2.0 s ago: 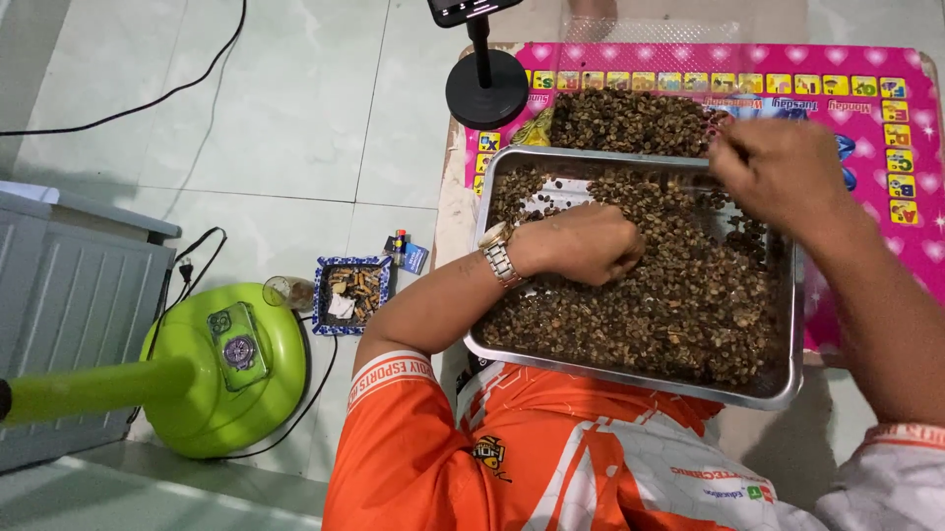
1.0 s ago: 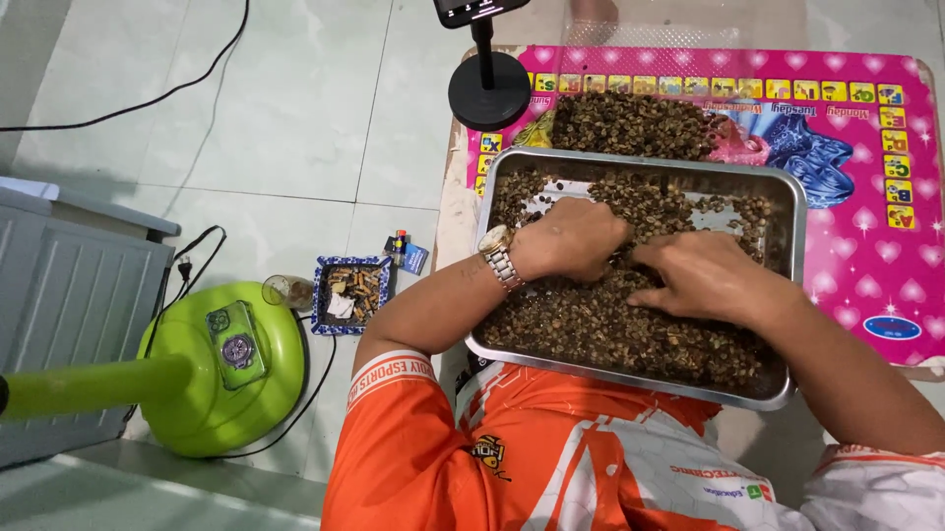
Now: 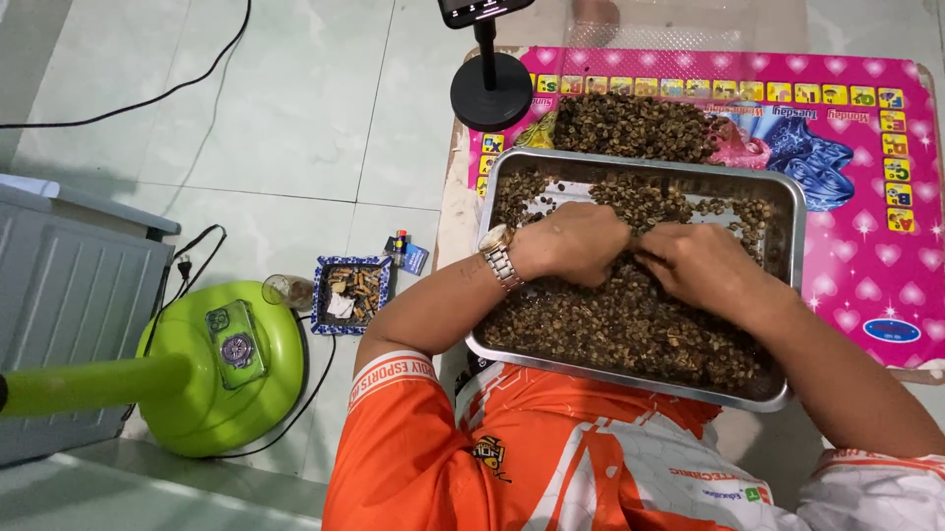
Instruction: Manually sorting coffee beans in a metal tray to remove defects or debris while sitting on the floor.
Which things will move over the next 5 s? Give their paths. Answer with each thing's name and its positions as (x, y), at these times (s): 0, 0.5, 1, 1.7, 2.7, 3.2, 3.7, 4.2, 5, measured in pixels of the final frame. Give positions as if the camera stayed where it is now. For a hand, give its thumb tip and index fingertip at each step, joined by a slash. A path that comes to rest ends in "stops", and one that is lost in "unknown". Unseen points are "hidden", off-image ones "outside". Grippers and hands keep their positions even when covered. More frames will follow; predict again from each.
small pinch of dark coffee beans: hidden hidden hidden hidden hidden hidden (631, 239) (653, 228) (668, 128)
left hand: (596, 271)/(594, 258) (605, 245)/(602, 241) (601, 277)/(607, 254) (593, 252)/(587, 243) (594, 288)/(581, 270) (586, 277)/(589, 268) (618, 232)/(615, 235) (645, 227)/(648, 222) (635, 270)/(618, 252)
right hand: (649, 255)/(643, 256) (660, 234)/(654, 231) (670, 158)/(668, 131) (610, 316)/(611, 277) (660, 196)/(661, 159) (639, 286)/(634, 274) (641, 255)/(640, 251) (655, 212)/(641, 212) (678, 124)/(672, 115)

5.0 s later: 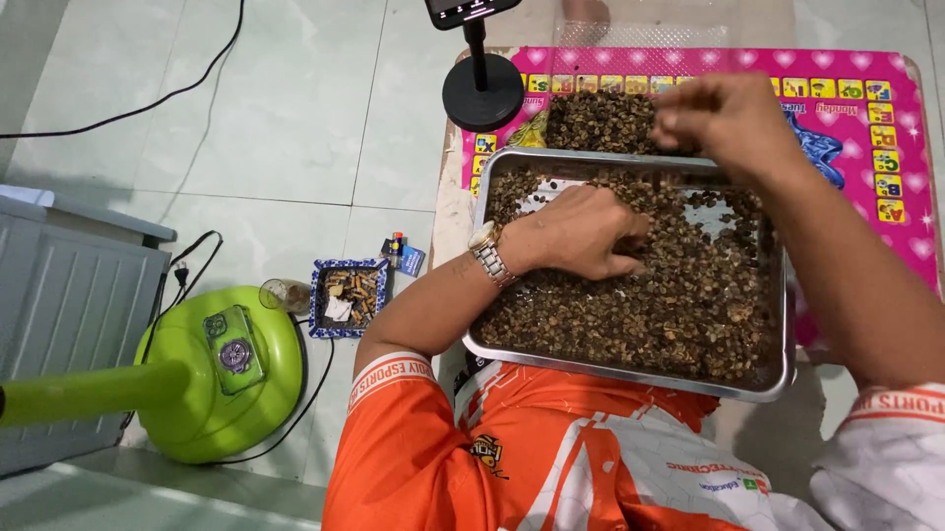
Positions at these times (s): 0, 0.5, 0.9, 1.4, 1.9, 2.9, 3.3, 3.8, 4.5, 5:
left hand: (630, 266)/(613, 249) (587, 235)/(579, 232) (575, 269)/(580, 259) (583, 250)/(585, 246) (595, 248)/(596, 244) (578, 252)/(578, 243) (585, 255)/(583, 242) (591, 256)/(585, 241) (582, 269)/(583, 257) (610, 250)/(603, 240)
right hand: (670, 119)/(664, 111) (648, 247)/(642, 221) (624, 287)/(627, 281) (630, 245)/(628, 244) (657, 138)/(655, 117) (624, 288)/(619, 284) (625, 271)/(619, 260) (618, 268)/(614, 264) (620, 252)/(628, 248) (626, 229)/(649, 244)

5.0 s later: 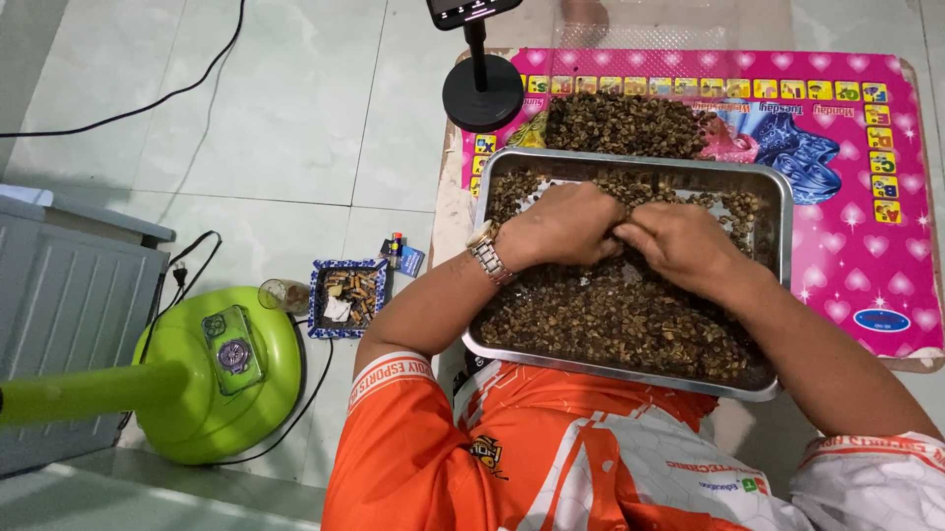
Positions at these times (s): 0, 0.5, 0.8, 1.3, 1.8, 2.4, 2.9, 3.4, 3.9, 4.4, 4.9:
small pinch of dark coffee beans: hidden (628, 202) (636, 196) (641, 202) (641, 204) (640, 206) (628, 225) hidden hidden hidden hidden
left hand: (608, 248)/(600, 238) (625, 214)/(616, 207) (628, 204)/(626, 184) (632, 214)/(631, 200) (629, 213)/(627, 202) (628, 208)/(625, 207) (623, 227)/(620, 228) (572, 258)/(581, 249) (601, 239)/(609, 246) (601, 123)/(605, 137) (560, 246)/(566, 238)
right hand: (623, 227)/(646, 242) (642, 206)/(628, 208) (644, 208)/(639, 182) (649, 198)/(632, 183) (654, 204)/(633, 182) (647, 210)/(636, 201) (638, 248)/(629, 234) (626, 258)/(616, 252) (674, 131)/(666, 106) (593, 284)/(576, 248) (607, 267)/(603, 264)

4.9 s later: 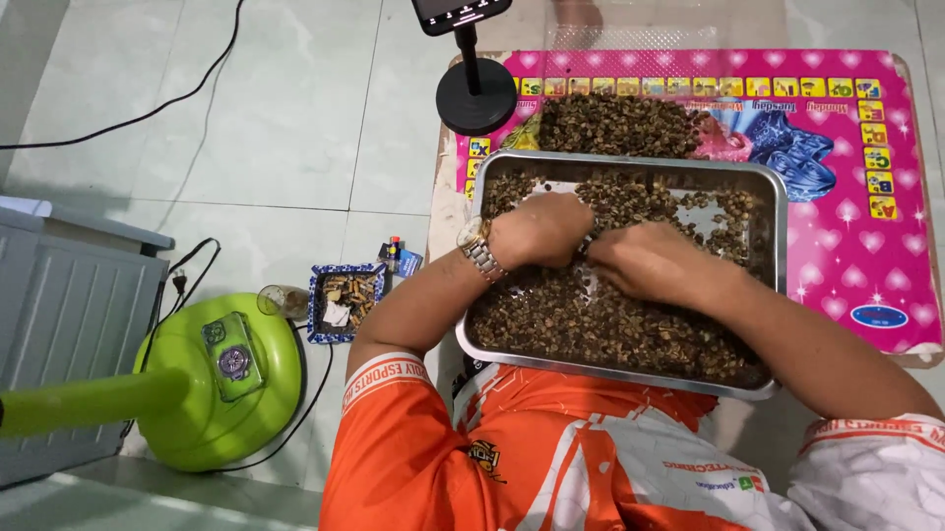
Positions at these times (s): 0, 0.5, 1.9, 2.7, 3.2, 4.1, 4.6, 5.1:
left hand: (558, 248)/(564, 239) (569, 241)/(572, 253) (579, 192)/(589, 199) (578, 160)/(584, 169) (580, 132)/(583, 144) (570, 129)/(575, 136) (574, 89)/(598, 86) (540, 251)/(550, 240)
right hand: (605, 267)/(601, 264) (617, 244)/(612, 241) (772, 186)/(771, 173) (723, 433)/(709, 439) (685, 395)/(676, 393) (778, 440)/(769, 440) unknown

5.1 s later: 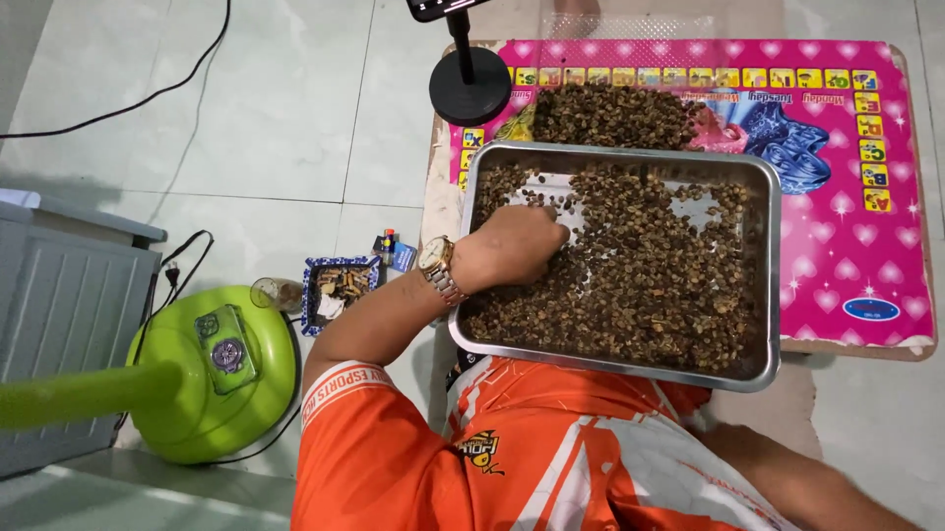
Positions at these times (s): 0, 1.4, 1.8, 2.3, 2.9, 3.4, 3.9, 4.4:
left hand: (534, 254)/(544, 242) (572, 239)/(575, 240) (583, 213)/(586, 221) (608, 198)/(623, 194) (597, 171)/(599, 166) (556, 240)/(557, 237) (551, 252)/(561, 245) (552, 250)/(559, 241)

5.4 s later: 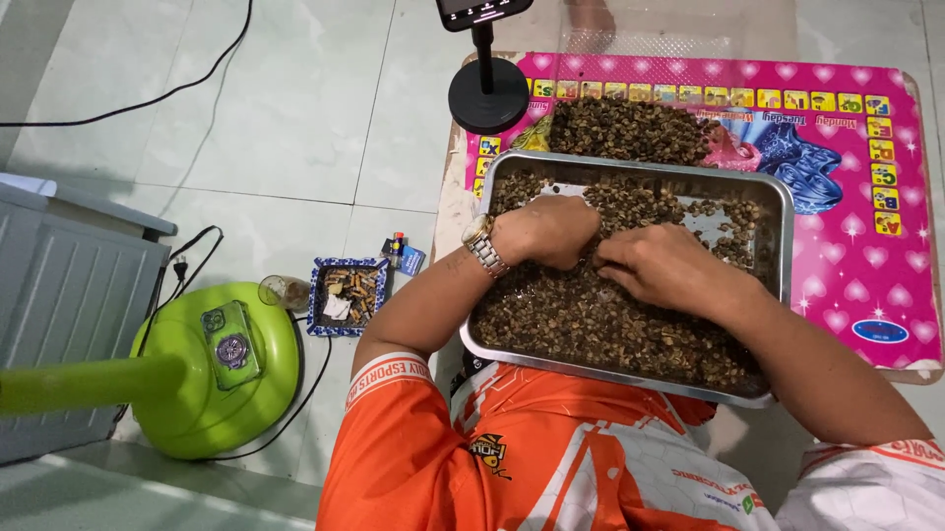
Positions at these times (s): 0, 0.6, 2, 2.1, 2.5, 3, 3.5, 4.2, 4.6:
right hand: (611, 267)/(600, 267) (608, 270)/(601, 272) (610, 269)/(599, 268) (609, 270)/(600, 269) (610, 271)/(601, 269) (619, 253)/(608, 253) (660, 146)/(653, 142) (609, 281)/(621, 259) (605, 290)/(604, 290)

